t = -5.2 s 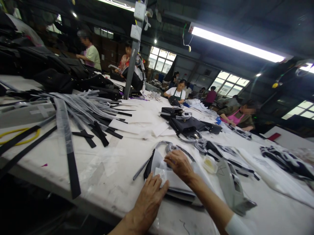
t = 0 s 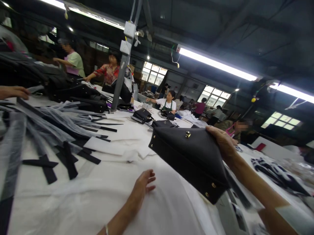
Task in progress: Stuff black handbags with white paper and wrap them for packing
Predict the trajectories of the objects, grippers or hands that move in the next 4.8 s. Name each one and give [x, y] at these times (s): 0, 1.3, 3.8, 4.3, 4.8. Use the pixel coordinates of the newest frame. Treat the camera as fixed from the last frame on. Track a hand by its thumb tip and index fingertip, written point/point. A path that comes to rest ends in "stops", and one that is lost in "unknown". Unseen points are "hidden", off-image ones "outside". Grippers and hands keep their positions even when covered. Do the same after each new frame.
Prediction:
black handbag with gold clasp: [190, 159] outside hidden hidden [151, 226]
white tissue paper sheet: [105, 146] [105, 146] [105, 146] [112, 145] [121, 147]
left hand: [149, 170]/[152, 171] outside [120, 160]/[120, 155] [126, 160]/[126, 154] unknown
right hand: [204, 131]/[206, 137] outside unknown

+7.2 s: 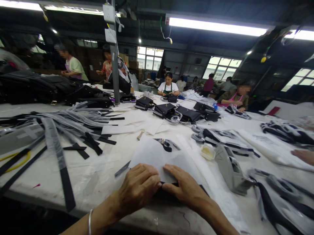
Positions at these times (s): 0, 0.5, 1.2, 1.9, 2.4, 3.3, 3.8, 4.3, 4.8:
white tissue paper sheet: [159, 161] [169, 158] [168, 159] [157, 166] [165, 162] [162, 168] [160, 170] stops
left hand: [159, 182]/[163, 182] [156, 167]/[166, 168] [161, 174]/[166, 174] [148, 187]/[153, 186] [155, 185]/[157, 180] [146, 176]/[150, 173] [145, 182]/[144, 185] [157, 176]/[161, 175] [157, 177]/[160, 175]
right hand: [165, 184]/[164, 167] [171, 168]/[164, 169] [170, 172]/[164, 170] [160, 188]/[156, 177] [173, 188]/[158, 177] [175, 190]/[158, 177] [174, 190]/[159, 174] [173, 196]/[161, 175] [161, 171]/[158, 165]

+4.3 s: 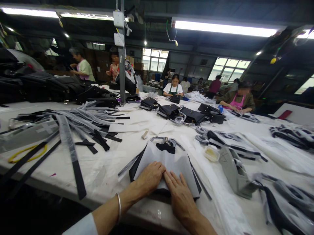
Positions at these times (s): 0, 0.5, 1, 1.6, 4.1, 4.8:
white tissue paper sheet: [164, 168] [164, 170] [164, 171] [164, 169] [164, 178] [166, 175]
left hand: [160, 174]/[164, 173] [160, 175]/[163, 173] [160, 180]/[164, 176] [162, 180]/[164, 175] [163, 174]/[161, 169] [164, 177]/[163, 162]
right hand: [175, 194]/[164, 173] [164, 169]/[161, 163] [163, 175]/[160, 175] [165, 175]/[161, 173] [167, 173]/[166, 169] [170, 163]/[178, 149]

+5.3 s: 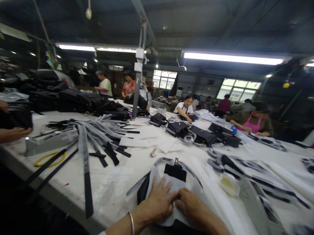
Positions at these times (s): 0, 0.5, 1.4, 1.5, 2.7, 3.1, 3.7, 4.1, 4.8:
black handbag with gold clasp: [172, 198] [170, 189] [169, 188] [169, 187] [174, 204] [174, 203] [175, 205] [176, 204] [174, 200]
white tissue paper sheet: [174, 196] [172, 189] [172, 189] [172, 188] [176, 209] [177, 209] [175, 207] [176, 205] [175, 202]
left hand: [175, 208]/[180, 191] [176, 198]/[169, 179] [177, 195]/[166, 177] [176, 195]/[166, 177] [172, 202]/[180, 201] [178, 234]/[181, 208] [177, 232]/[179, 217] outside/[177, 220] outside/[176, 218]
right hand: [180, 200]/[177, 199] [176, 188]/[177, 189] [181, 180]/[182, 171] [182, 177]/[185, 169] [173, 193]/[174, 193] [176, 196]/[176, 196] [176, 206]/[172, 205] [174, 204]/[173, 210] [176, 204]/[172, 204]

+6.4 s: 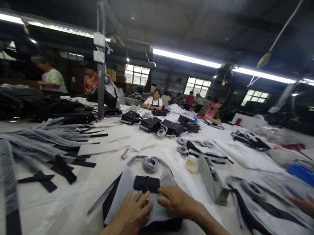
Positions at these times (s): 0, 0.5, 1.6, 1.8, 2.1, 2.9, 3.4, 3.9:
black handbag with gold clasp: [145, 199] [144, 200] [145, 198] [145, 199] [145, 200] [145, 206] [144, 206] [145, 202]
white tissue paper sheet: [147, 204] [149, 206] [145, 204] [140, 198] [136, 194] [152, 214] [147, 208] [149, 210]
white foam strip: [139, 144] [139, 144] [139, 144] [139, 144] [139, 144] [147, 182] [139, 183] [147, 200]
left hand: [143, 213]/[152, 203] [146, 213]/[151, 203] [150, 213]/[152, 208] unknown
right hand: [156, 200]/[155, 189] [157, 184]/[157, 174] [156, 169]/[156, 170] [144, 155]/[144, 155] [136, 153]/[136, 144] [180, 198]/[165, 186] [151, 194]/[140, 175] [163, 212]/[151, 202]

